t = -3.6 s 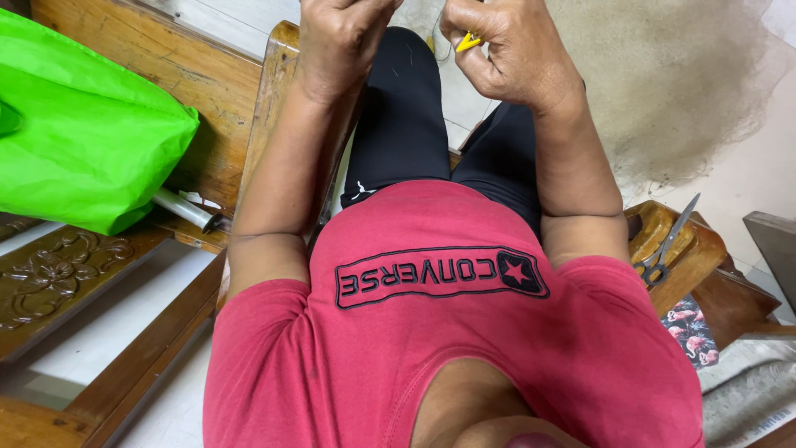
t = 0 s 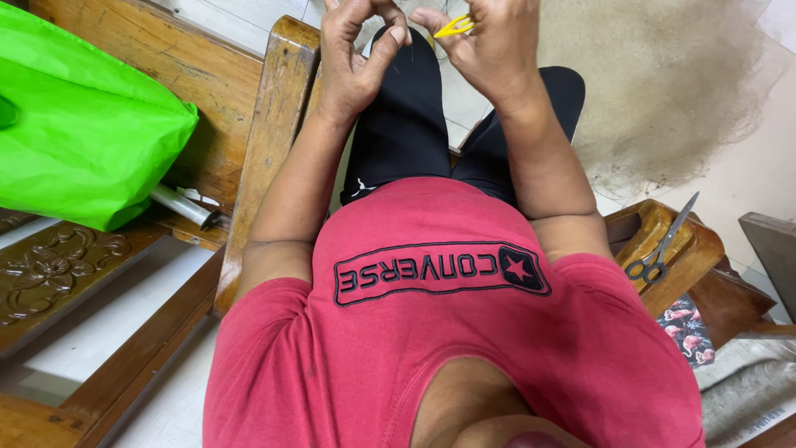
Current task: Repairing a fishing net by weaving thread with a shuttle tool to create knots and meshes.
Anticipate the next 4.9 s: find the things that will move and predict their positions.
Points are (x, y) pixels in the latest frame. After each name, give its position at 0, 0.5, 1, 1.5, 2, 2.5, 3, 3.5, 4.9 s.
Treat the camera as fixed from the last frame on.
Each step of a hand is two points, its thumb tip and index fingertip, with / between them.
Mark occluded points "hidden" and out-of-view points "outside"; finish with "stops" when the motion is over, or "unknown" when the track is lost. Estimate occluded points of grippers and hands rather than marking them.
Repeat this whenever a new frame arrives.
yellow netting shuttle: (456, 26) (485, 27) (465, 47) (481, 108) (472, 114) (454, 134) (450, 142) (465, 135) hidden
left hand: (402, 27)/(399, 39) (397, 13)/(388, 28) (417, 20)/(378, 15) (404, 8)/outside (368, 9)/outside (305, 15)/outside (343, 28)/outside (344, 17)/outside (374, 14)/outside
right hand: (414, 9)/(469, 14) (433, 19)/(432, 32) (425, 26)/(426, 36) (452, 55)/outside (453, 64)/(441, 51) (425, 85)/(412, 71) (406, 98)/(396, 92) (431, 88)/(420, 82) unknown

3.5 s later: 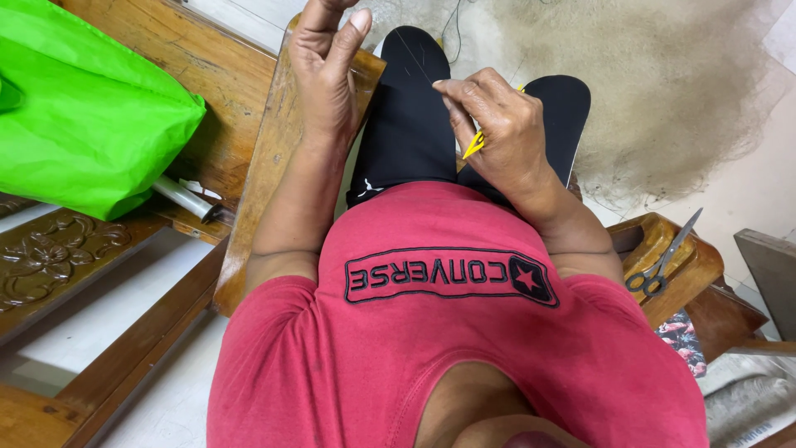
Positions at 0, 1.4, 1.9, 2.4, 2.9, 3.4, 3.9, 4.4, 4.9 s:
yellow netting shuttle: (479, 139) hidden (466, 6) (407, 29) (420, 125) (456, 97) (442, 139) (444, 142) (437, 154)
left hand: (366, 16)/outside (393, 14)/outside (393, 20)/outside (400, 42)/outside (403, 23)/outside (400, 17)/outside (374, 9)/outside (381, 11)/outside (399, 29)/outside

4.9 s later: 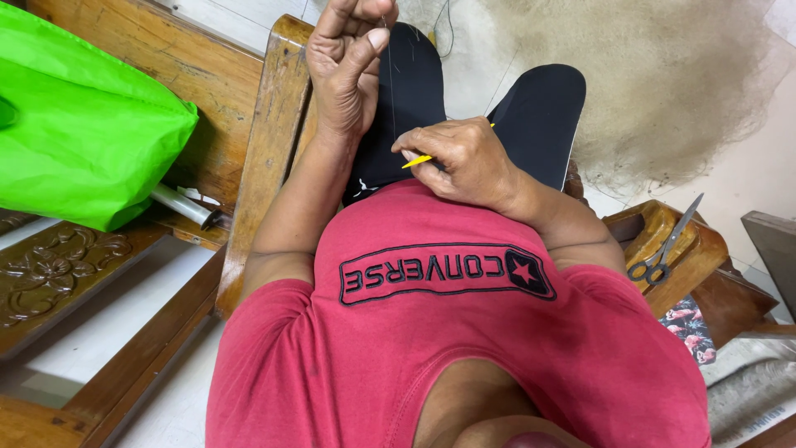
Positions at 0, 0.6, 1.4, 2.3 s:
yellow netting shuttle: (427, 158) (436, 160) (453, 151) (451, 150)
left hand: (382, 35)/outside (378, 49)/outside (403, 54)/outside (393, 67)/(381, 0)
right hand: (419, 155)/(397, 149) (417, 146)/(405, 149) (406, 142)/(397, 139) (399, 147)/(391, 142)

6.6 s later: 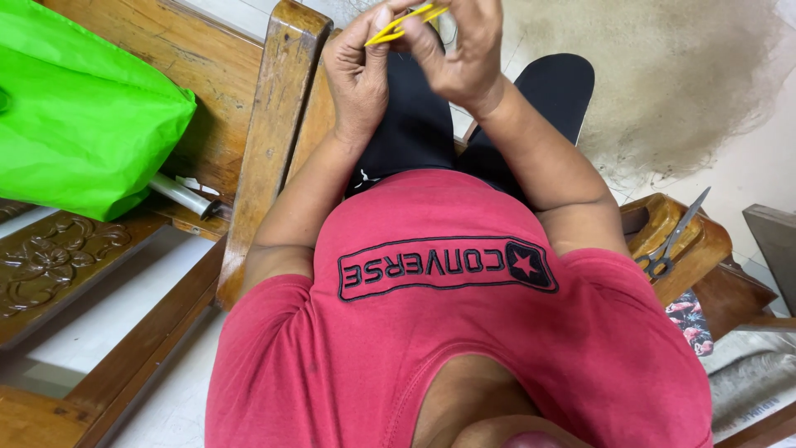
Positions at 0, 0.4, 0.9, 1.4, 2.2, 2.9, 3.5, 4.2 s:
yellow netting shuttle: (405, 25) (414, 111) (493, 144) (541, 64) (439, 121) (442, 98) (510, 109) (547, 109)
left hand: (386, 22)/(412, 4) (390, 8)/(416, 23) (385, 2)/(413, 23) (373, 2)/outside (367, 3)/outside (453, 125)/(470, 77) (505, 109)/(544, 114) (532, 110)/(577, 118)
right hand: (409, 25)/(416, 2) (416, 142)/(415, 144) (447, 122)/(439, 104) (490, 18)/(481, 14) (410, 96)/(395, 57) (444, 90)/(431, 58) (607, 244)/(686, 233) (620, 271)/(661, 266)

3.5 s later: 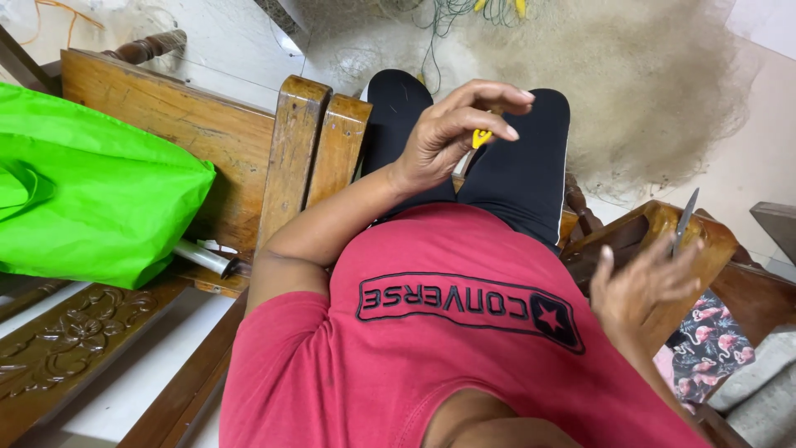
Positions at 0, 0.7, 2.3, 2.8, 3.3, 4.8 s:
yellow netting shuttle: (483, 134) (515, 131) hidden (457, 203) (463, 213) (358, 202)
black-handled scissors: (679, 236) (673, 244) (586, 156) (482, 112) (471, 73) (503, 36)
left hand: (478, 135)/(513, 135) (502, 133)/(543, 135) unknown
right hand: (607, 251)/(680, 231) (628, 278)/(668, 268) (580, 195)/(563, 192) (518, 147)/(466, 136) (506, 104)/(460, 95) (461, 66)/(464, 37)

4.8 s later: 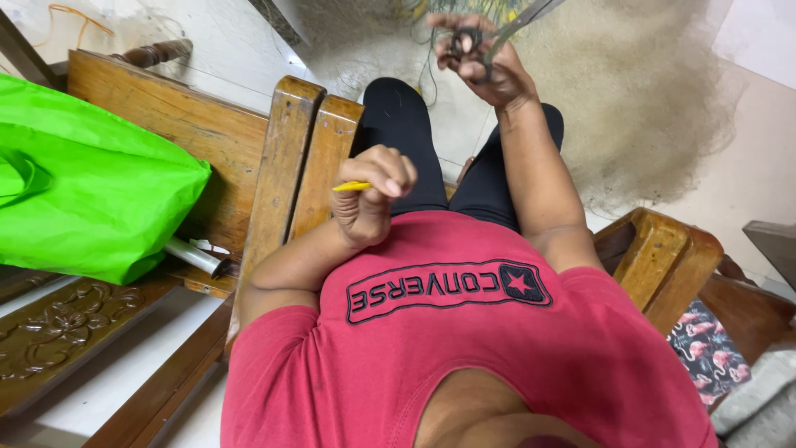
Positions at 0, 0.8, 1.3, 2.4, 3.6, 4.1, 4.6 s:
yellow netting shuttle: (354, 187) (283, 59) (350, 60) (397, 71) (393, 90) (390, 102) (376, 94)
black-handled scissors: (498, 37) (506, 35) (558, 42) (537, 67) hidden hidden hidden
left hand: (377, 196)/(400, 196) (317, 37)/(326, 21) (382, 28)/(382, 34) (430, 50)/(431, 42) (418, 62)/(423, 62) (410, 64)/(413, 53) (402, 62)/(406, 53)
right hand: (459, 69)/(462, 43) (483, 55)/(466, 43) (546, 58)/(520, 40) (526, 86)/(499, 70) unknown

